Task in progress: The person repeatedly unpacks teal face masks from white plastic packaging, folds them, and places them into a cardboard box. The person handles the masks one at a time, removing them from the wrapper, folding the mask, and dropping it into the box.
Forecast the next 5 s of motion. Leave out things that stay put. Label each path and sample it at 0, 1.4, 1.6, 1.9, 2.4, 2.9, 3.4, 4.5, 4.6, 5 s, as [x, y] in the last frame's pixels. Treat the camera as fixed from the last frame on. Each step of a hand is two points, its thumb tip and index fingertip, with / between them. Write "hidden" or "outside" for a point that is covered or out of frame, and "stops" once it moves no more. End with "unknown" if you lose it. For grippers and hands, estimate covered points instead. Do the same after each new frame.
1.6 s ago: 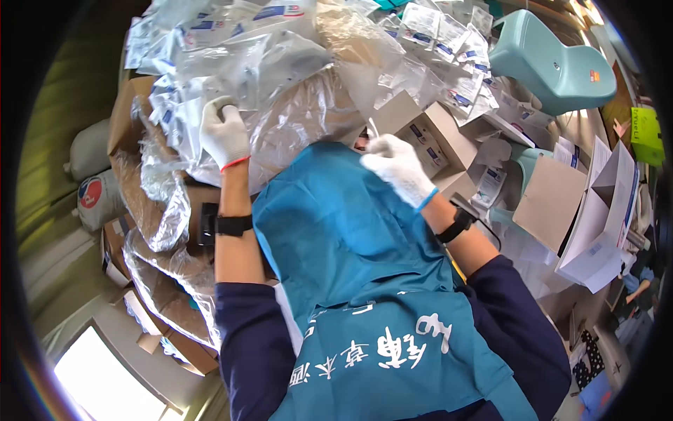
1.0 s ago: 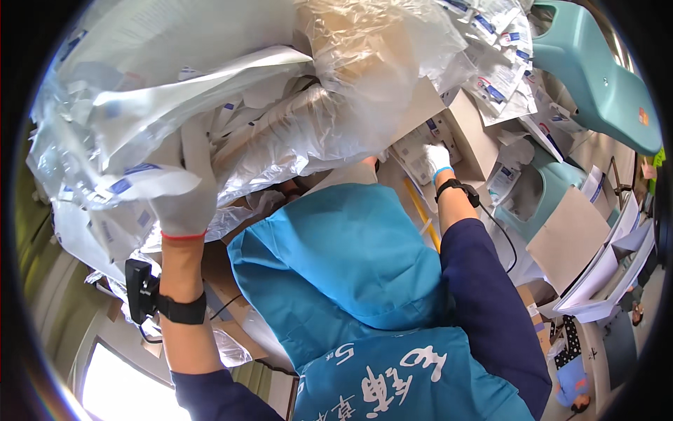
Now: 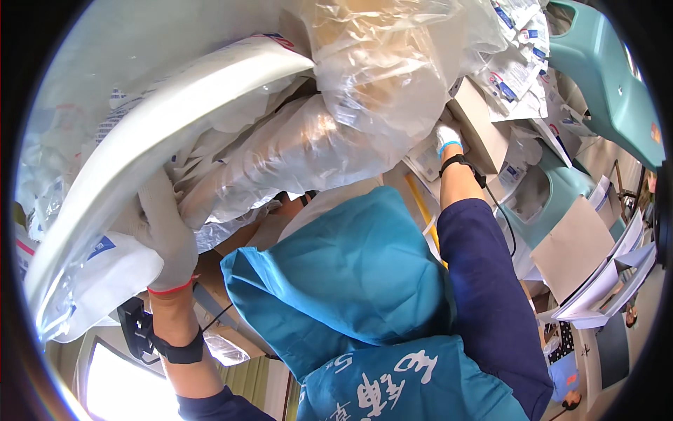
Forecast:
empty white plastic wrapper: [131, 153] [177, 132] [174, 302] [183, 222] [106, 108] [88, 105] hidden hidden hidden hidden
stack of white mask packets: [429, 156] [411, 354] outside [313, 368] [299, 377] [299, 377] [316, 383] [329, 390] [328, 389] [326, 384]
left hand: [178, 175]/[153, 157] [195, 277]/[174, 253] [250, 381]/[247, 378] [218, 310]/[203, 272] [97, 213]/[90, 178] [259, 334]/[249, 316] [321, 351]/[308, 343] [328, 404]/[324, 398] [314, 361]/[312, 349] [288, 362]/[271, 358]
right hand: [439, 120]/[442, 121] [481, 271]/[513, 206] [359, 390]/[337, 346] [350, 343]/[350, 322] [209, 385]/[169, 409] [115, 116]/[140, 79] [295, 368]/[278, 362] [350, 321]/[352, 305] [333, 316]/[331, 301] [300, 325]/[294, 321]

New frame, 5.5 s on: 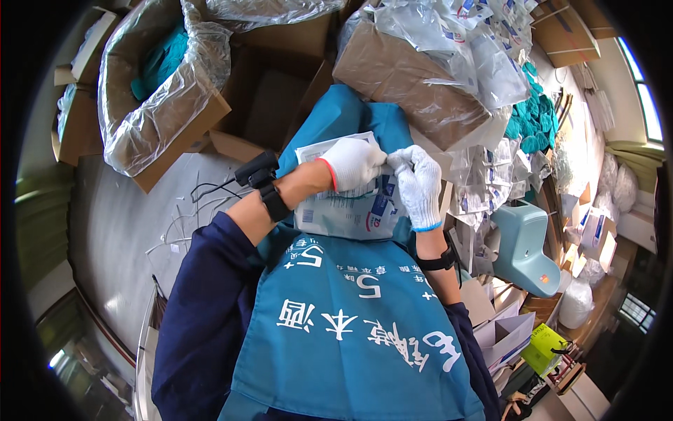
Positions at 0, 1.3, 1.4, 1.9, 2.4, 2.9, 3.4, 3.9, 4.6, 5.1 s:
stack of white mask packets: [352, 203] [353, 196] [354, 197] [394, 232] [376, 161] [381, 184] [367, 195] [355, 192] [387, 182] [381, 176]
teal face mask: hidden hidden hidden hidden hidden hidden [360, 186] [341, 182] [263, 145] [308, 230]
left hand: [378, 170]/[377, 167] [377, 147]/[373, 137] [373, 155]/[369, 150] [395, 212]/[400, 205] [330, 95]/[333, 110] [362, 150]/[361, 147] [347, 191]/[355, 173] [348, 191]/[352, 174] [243, 118]/[252, 109] [342, 190]/[351, 184]
right hand: [391, 158]/[393, 159] [386, 146]/[389, 143] [388, 151]/[390, 148] [375, 142]/[380, 148] [425, 214]/[389, 167] [412, 186]/[402, 178] [410, 193]/[399, 183] [387, 196]/[386, 182] [408, 205]/[414, 191] [402, 203]/[409, 191]

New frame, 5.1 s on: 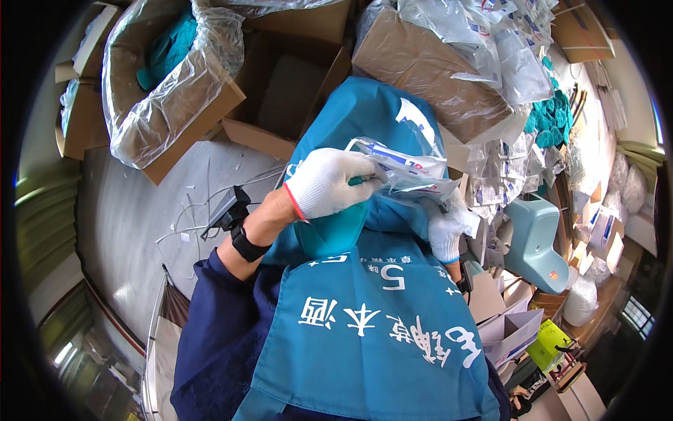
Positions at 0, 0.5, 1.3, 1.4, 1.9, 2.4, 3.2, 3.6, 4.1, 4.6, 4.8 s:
stack of white mask packets: [408, 172] [397, 163] [400, 157] [399, 155] [520, 109] [449, 15] [437, 6] hidden hidden hidden hidden
teal face mask: [333, 226] [338, 234] [346, 232] [345, 225] [293, 195] [311, 192] [310, 184] [347, 182] [357, 162] [362, 164] [363, 167]
teal face mask: hidden hidden hidden hidden [328, 117] [351, 117] [346, 99] [431, 94] [402, 132] [425, 132] [440, 134]
bunch of white ear loops: hidden hidden hidden hidden [317, 170] [344, 167] [330, 158] [364, 96] [382, 137] [401, 140] [410, 140]
left hand: [369, 185]/[378, 179] [385, 195]/[394, 177] [381, 191]/[390, 177] [374, 182]/[381, 169] [283, 115]/[294, 131] [314, 112]/[321, 126] [302, 97]/[314, 109] [330, 111]/[330, 95] [342, 141]/[341, 139] [348, 144]/[344, 140] [351, 152]/[349, 149]
right hand: [425, 198]/[432, 186] [418, 197]/[425, 185] [415, 191]/[420, 177] [413, 192]/[418, 179] [515, 153]/[517, 153] [437, 42]/[434, 42] [437, 24]/[446, 28] [439, 111]/[439, 113] [421, 141]/[425, 133] [441, 141]/[442, 136] [455, 141]/[457, 138]

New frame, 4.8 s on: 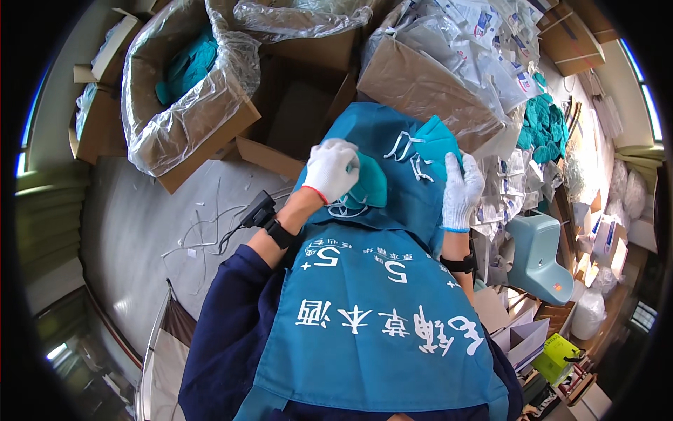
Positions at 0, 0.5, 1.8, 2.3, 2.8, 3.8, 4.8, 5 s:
teal face mask: [435, 148] [439, 153] [395, 117] [377, 127] [412, 130] [374, 121] [270, 129] [245, 124]
bunch of white ear loops: [409, 156] [408, 156] [399, 200] [406, 123] [404, 122] [401, 122] hidden hidden
left hand: [356, 168]/[354, 165] [364, 174]/[363, 160] [377, 106]/[384, 113] [385, 136]/[388, 145] [370, 115]/[382, 160] [385, 125]/[387, 122] [287, 128]/[288, 118] [250, 127]/[248, 120]
right hand: [450, 154]/[451, 151] [450, 161]/[451, 158] [417, 146]/[408, 159] [436, 88]/[430, 87] [419, 117]/[394, 109] [408, 110]/[400, 112] outside [450, 86]/[445, 83]

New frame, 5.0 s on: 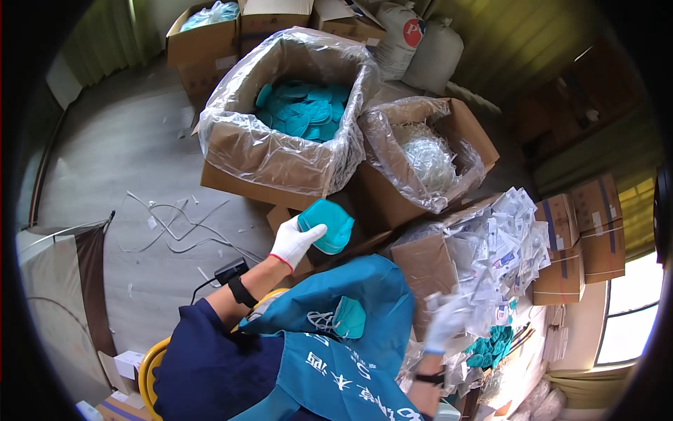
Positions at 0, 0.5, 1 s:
teal face mask: [327, 225] [305, 85] hidden
bunch of white ear loops: hidden [416, 329] [438, 334]
left hand: [322, 225]/[323, 216] [341, 177]/[343, 178] [402, 309]/[419, 294]
right hand: [454, 296]/[451, 290] [423, 321]/[416, 319] [473, 321]/[466, 319]

